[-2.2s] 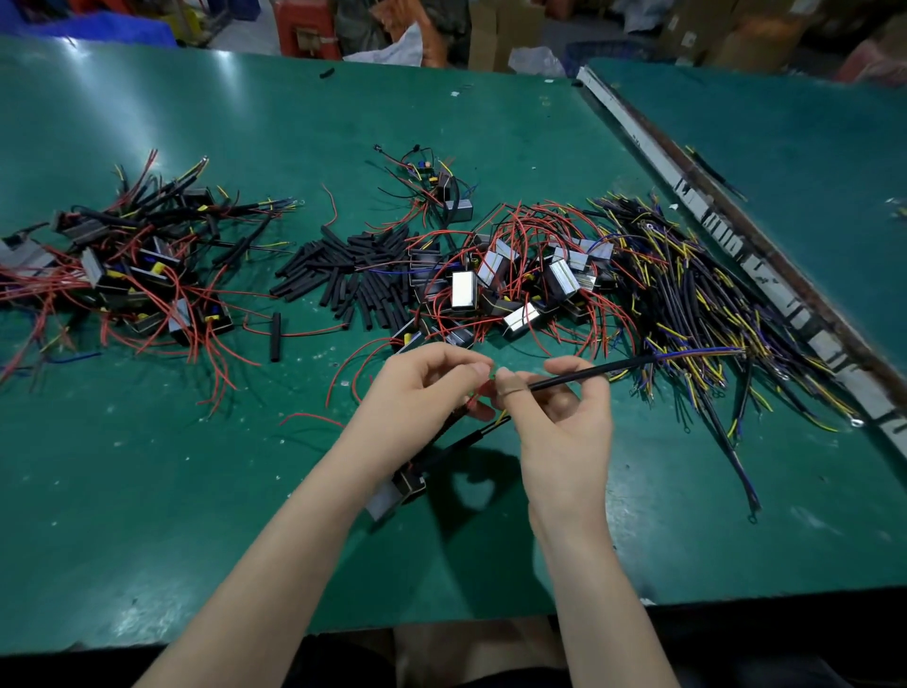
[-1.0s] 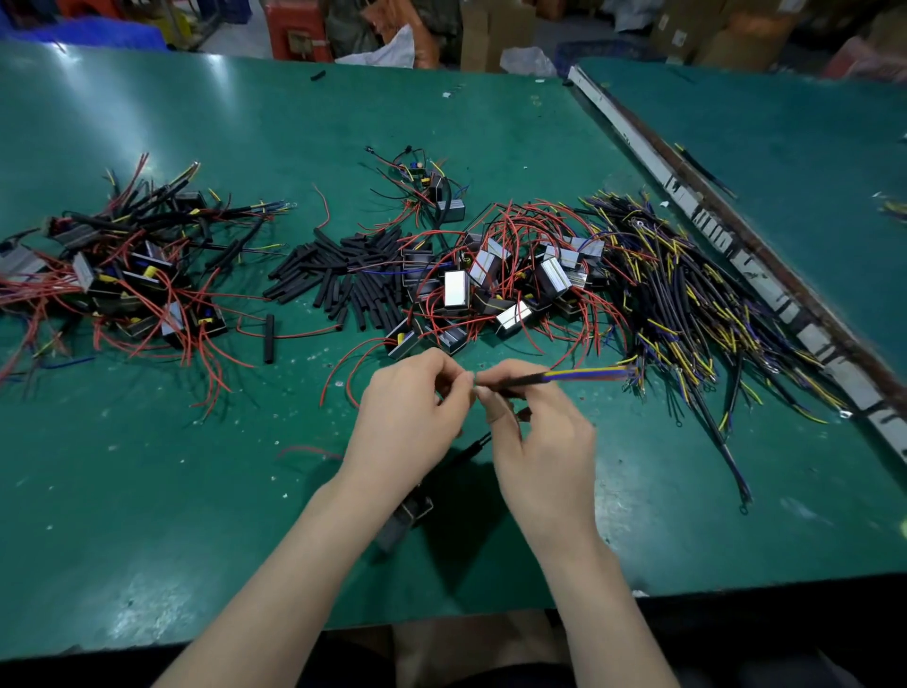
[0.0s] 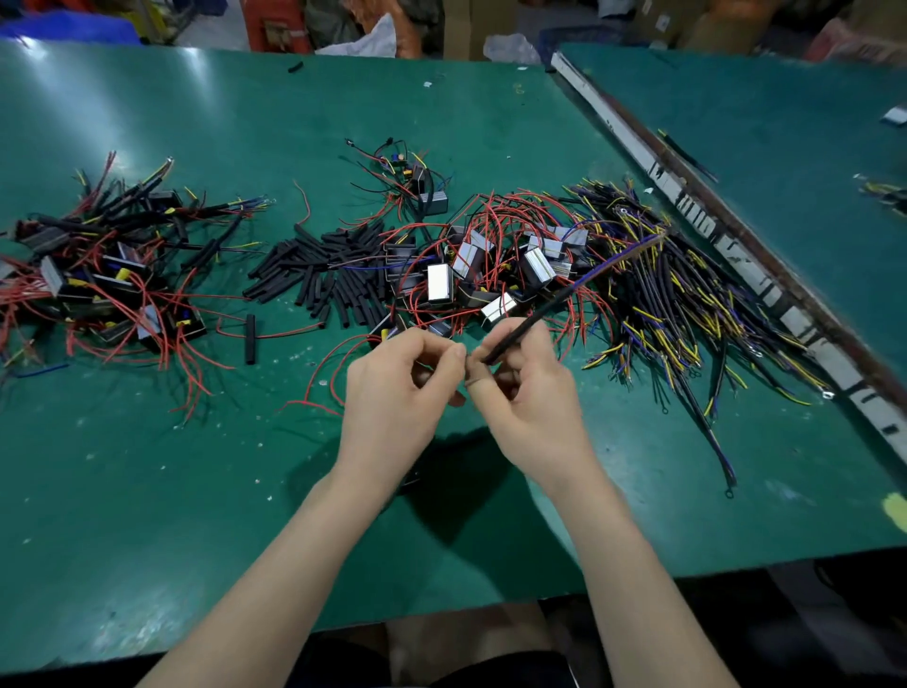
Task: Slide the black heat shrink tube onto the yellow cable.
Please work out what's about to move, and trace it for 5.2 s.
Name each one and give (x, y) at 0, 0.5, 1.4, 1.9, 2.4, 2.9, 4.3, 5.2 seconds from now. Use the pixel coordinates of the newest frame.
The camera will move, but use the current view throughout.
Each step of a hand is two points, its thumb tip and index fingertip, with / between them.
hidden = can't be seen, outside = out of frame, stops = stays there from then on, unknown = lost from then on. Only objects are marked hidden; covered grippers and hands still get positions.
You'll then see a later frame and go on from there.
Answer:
black sleeved cable with yellow and purple wires: (556, 302) (554, 307) (569, 309) (561, 308) (559, 308) (567, 307) (578, 363) (606, 415)
small grey module with red and black wires: (366, 487) (382, 491) (387, 486) (385, 481) (385, 481) (384, 485) (372, 495) (384, 485)
left hand: (458, 348)/(461, 363) (474, 365)/(471, 382) (448, 344)/(454, 358) (452, 336)/(463, 347) (456, 365)/(463, 360) (459, 372)/(458, 372) (463, 396)/(463, 398) (473, 372)/(481, 371)
right hand: (466, 360)/(482, 349) (478, 355)/(480, 347) (475, 341)/(497, 333) (473, 337)/(490, 330) (474, 333)/(491, 328) (463, 352)/(494, 326) (478, 366)/(481, 349) (493, 377)/(500, 384)

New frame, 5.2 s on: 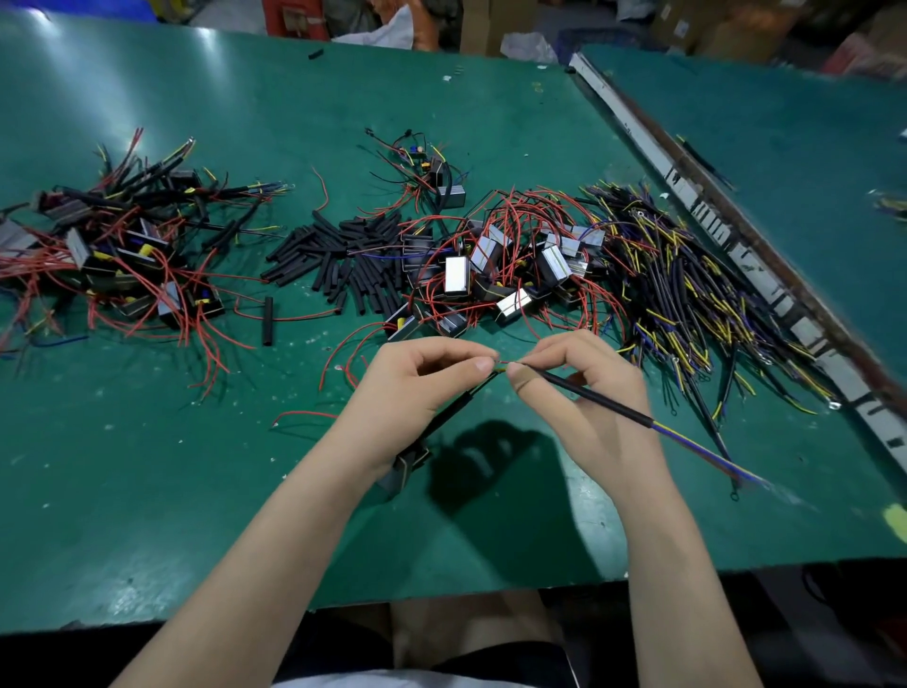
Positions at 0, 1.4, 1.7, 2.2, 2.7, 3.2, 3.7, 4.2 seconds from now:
black sleeved cable with yellow and purple wires: (624, 411) (620, 338) (638, 363) (640, 405) (642, 406) (627, 393) (597, 390) (627, 403)
black heat shrink tube: (448, 413) (453, 377) (450, 379) (445, 382) (443, 383) hidden hidden hidden
left hand: (493, 363)/(502, 363) (513, 386)/(510, 387) (499, 365)/(512, 362) (493, 363)/(490, 369) (488, 351)/(496, 362) (493, 356)/(498, 371) (481, 356)/(481, 359) (480, 371)/(478, 375)
right hand: (513, 369)/(519, 376) (528, 325)/(522, 352) (529, 334)/(521, 360) (521, 346)/(525, 398) (523, 343)/(526, 384) (502, 359)/(498, 364) (504, 372)/(495, 381) (506, 358)/(492, 370)

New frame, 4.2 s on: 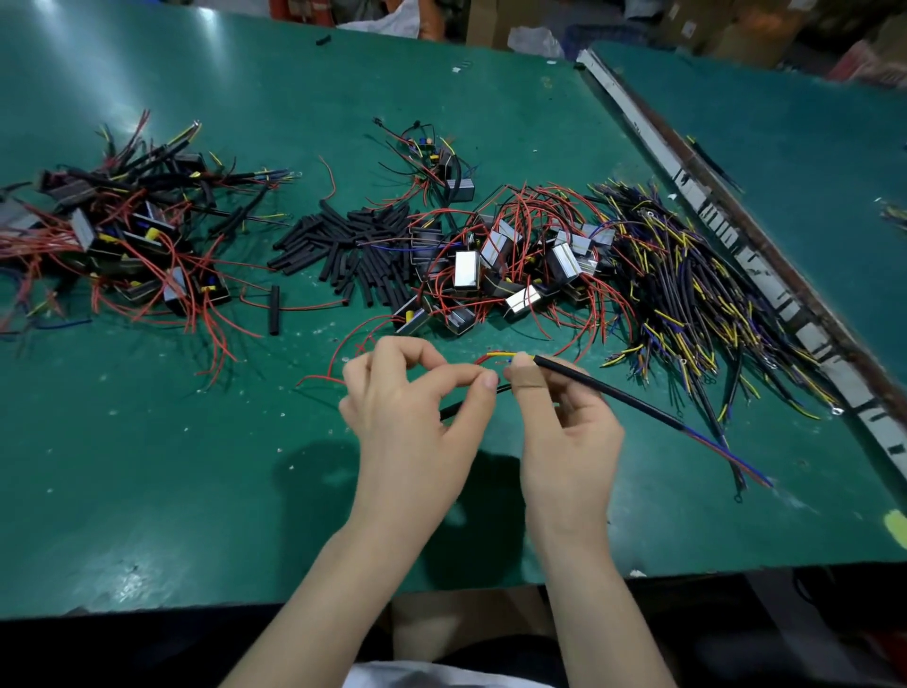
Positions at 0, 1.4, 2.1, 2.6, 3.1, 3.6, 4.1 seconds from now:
black sleeved cable with yellow and purple wires: (641, 406) (631, 451) (628, 450) (659, 386) (610, 408) (600, 418) (623, 439)
left hand: (493, 369)/(489, 373) (515, 365)/(517, 376) (507, 366)/(507, 366) (501, 414)/(513, 409) (514, 377)/(514, 375) (497, 361)/(498, 362) (501, 360)/(504, 363)
right hand: (518, 356)/(505, 368) (524, 372)/(524, 366) (517, 369)/(523, 366) (544, 349)/(543, 366) (526, 363)/(536, 387) (518, 364)/(523, 386) (516, 367)/(521, 389)

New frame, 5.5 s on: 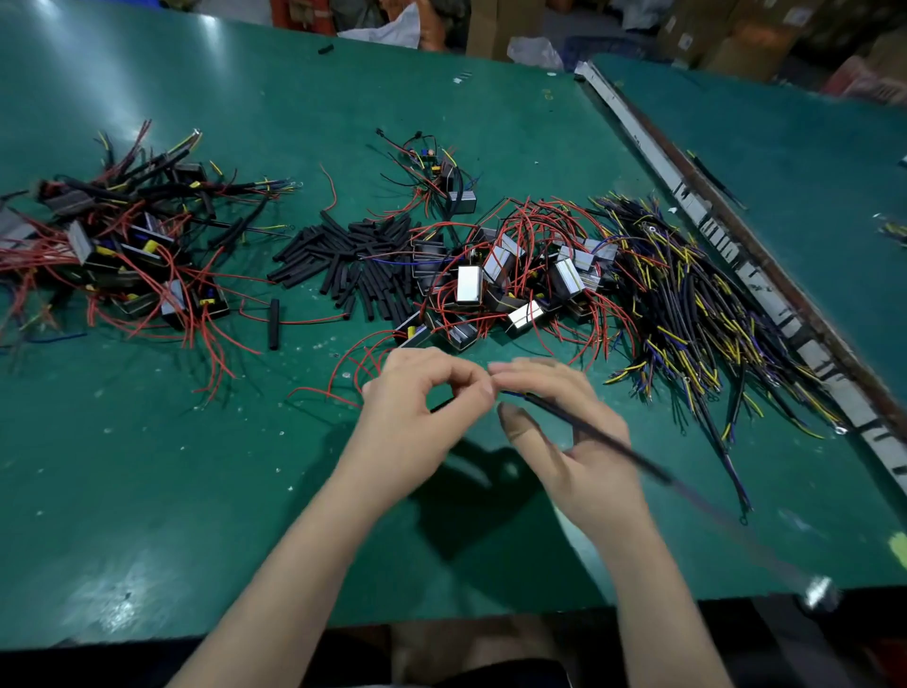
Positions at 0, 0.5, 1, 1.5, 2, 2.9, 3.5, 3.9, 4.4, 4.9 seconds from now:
black sleeved cable with yellow and purple wires: (638, 460) (553, 288) (621, 325) (613, 343) (559, 357) (543, 346) (550, 350) (579, 350) (580, 351) (552, 344)
small grey module with red and black wires: hidden (408, 465) (399, 467) (379, 472) (367, 473) (343, 475) (346, 480) (349, 484) (352, 489) hidden
left hand: (504, 383)/(499, 395) (498, 382)/(506, 392) (494, 378)/(502, 393) (496, 395)/(496, 405) (487, 384)/(497, 380) (464, 428)/(454, 421) (451, 424)/(434, 421) (463, 411)/(457, 426) (461, 401)/(461, 429) (467, 400)/(461, 408)
right hand: (505, 401)/(500, 372) (507, 387)/(519, 398) (501, 385)/(505, 378) (505, 390)/(502, 394) (490, 392)/(476, 407) (469, 410)/(455, 431) (465, 415)/(478, 457) (478, 408)/(474, 438) (481, 414)/(474, 432) (474, 416)/(485, 443)

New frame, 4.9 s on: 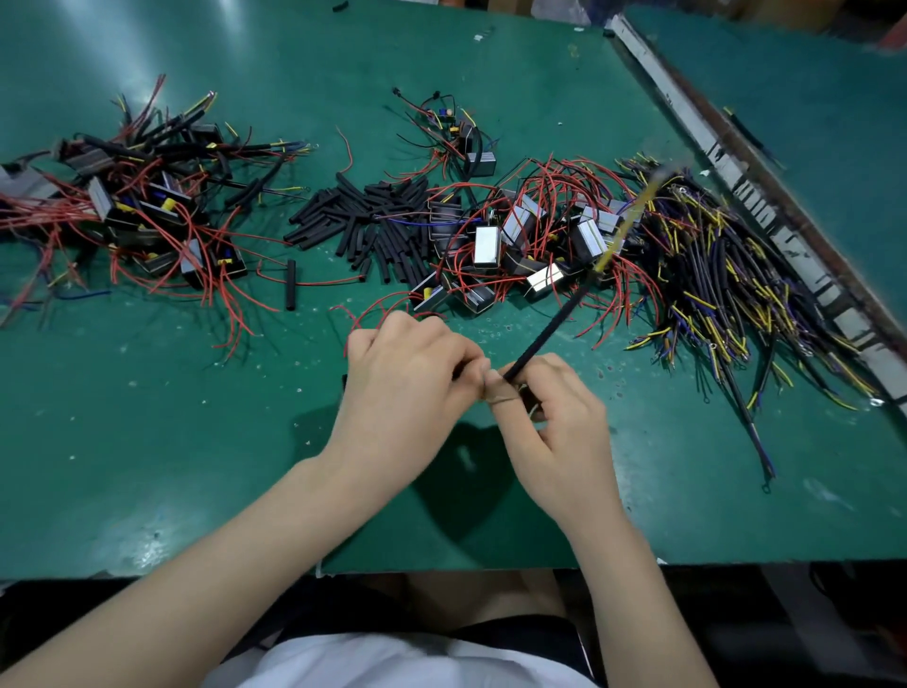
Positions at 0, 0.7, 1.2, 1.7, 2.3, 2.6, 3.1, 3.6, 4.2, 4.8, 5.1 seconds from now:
black sleeved cable with yellow and purple wires: (574, 301) (557, 304) (563, 308) (569, 310) (564, 323) (588, 310) (635, 309) (653, 298) (644, 290) (664, 299) (661, 307)
black heat shrink tube: hidden hidden hidden hidden hidden hidden (481, 370) (501, 357) (515, 359) (530, 353) (533, 355)
left hand: (485, 357)/(478, 366) (489, 383)/(489, 394) (497, 346)/(498, 351) (499, 349)/(506, 351) (496, 352)/(489, 357) (492, 326)/(505, 354) (494, 364)/(500, 367) (497, 359)/(499, 354) (513, 362)/(508, 356) (529, 362)/(530, 351) (533, 347)/(533, 345)
right hand: (493, 373)/(503, 402) (506, 374)/(495, 395) (513, 340)/(506, 378) (520, 338)/(518, 386) (508, 346)/(517, 388) (522, 333)/(529, 384) (547, 342)/(531, 360) (538, 342)/(530, 363) (532, 340)/(526, 369) (560, 336)/(528, 334) (558, 337)/(534, 337)

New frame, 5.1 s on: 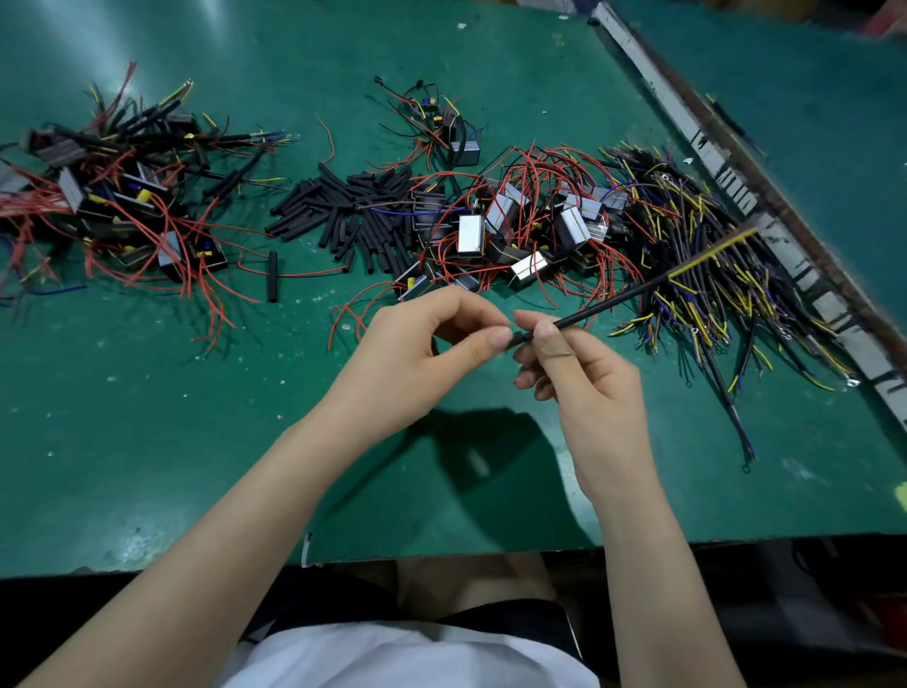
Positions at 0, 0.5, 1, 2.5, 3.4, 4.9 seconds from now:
black sleeved cable with yellow and purple wires: (638, 289) (660, 327) (637, 316) (613, 308) (612, 302) (215, 127)
small grey module with red and black wires: hidden (394, 419) (384, 417) (350, 432) (366, 402) (215, 201)
black heat shrink tube: (513, 340) (494, 366) (477, 373) (452, 377) (478, 355) hidden
black heat shrink tube: hidden (428, 362) (459, 347) (476, 345) (472, 338) hidden
left hand: (513, 333)/(512, 329) (475, 362)/(466, 382) (470, 352)/(475, 357) (484, 357)/(475, 340) (416, 271)/(441, 280) (209, 136)/(194, 118)
right hand: (538, 322)/(514, 323) (542, 341)/(538, 333) (526, 335)/(532, 307) (503, 332)/(540, 317) (528, 313)/(543, 308) (375, 280)/(358, 271)

